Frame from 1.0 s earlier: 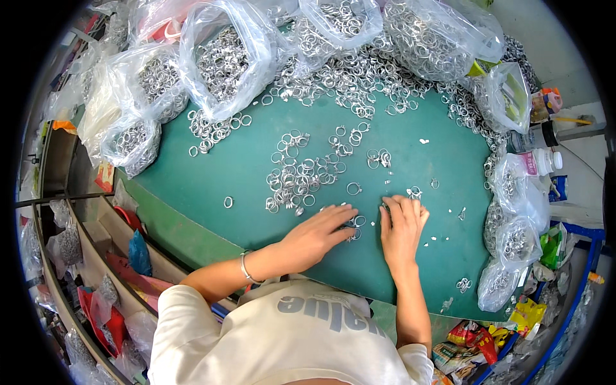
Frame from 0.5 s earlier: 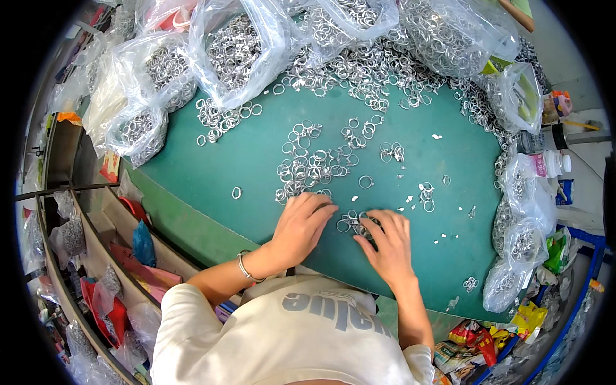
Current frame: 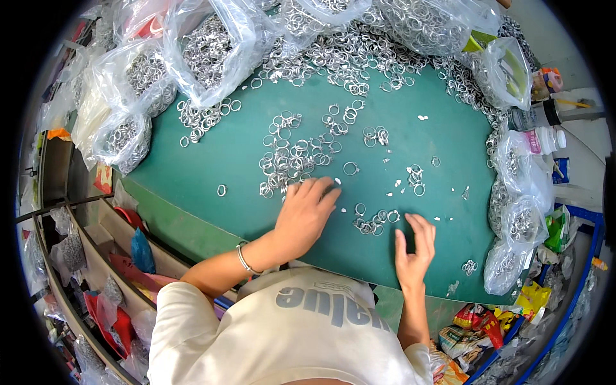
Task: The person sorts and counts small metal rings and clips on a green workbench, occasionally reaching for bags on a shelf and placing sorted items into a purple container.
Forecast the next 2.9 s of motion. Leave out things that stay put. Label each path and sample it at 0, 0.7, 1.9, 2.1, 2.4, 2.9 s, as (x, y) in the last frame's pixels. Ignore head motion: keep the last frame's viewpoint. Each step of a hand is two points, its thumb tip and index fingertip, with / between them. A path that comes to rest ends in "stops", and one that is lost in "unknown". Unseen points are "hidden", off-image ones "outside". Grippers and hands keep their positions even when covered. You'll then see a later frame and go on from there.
small bunch of silver rings: (370, 221) (370, 221) (375, 232) (376, 237) (369, 239) (369, 239)
silver ring: (394, 217) (393, 237) (411, 232) hidden hidden hidden
small cluster of silver rings: (376, 137) (376, 137) (376, 137) (376, 137) (376, 137) (373, 155)
left hand: (326, 208)/(337, 191) (335, 229)/(348, 208) (368, 254)/(385, 238) (368, 254)/(383, 245) (359, 227)/(374, 212) (363, 164)/(370, 149)
right hand: (398, 232)/(403, 219) (398, 236)/(397, 226) (417, 230)/(421, 229) (521, 150)/(524, 151) (481, 104)/(484, 101) (406, 174)/(408, 164)

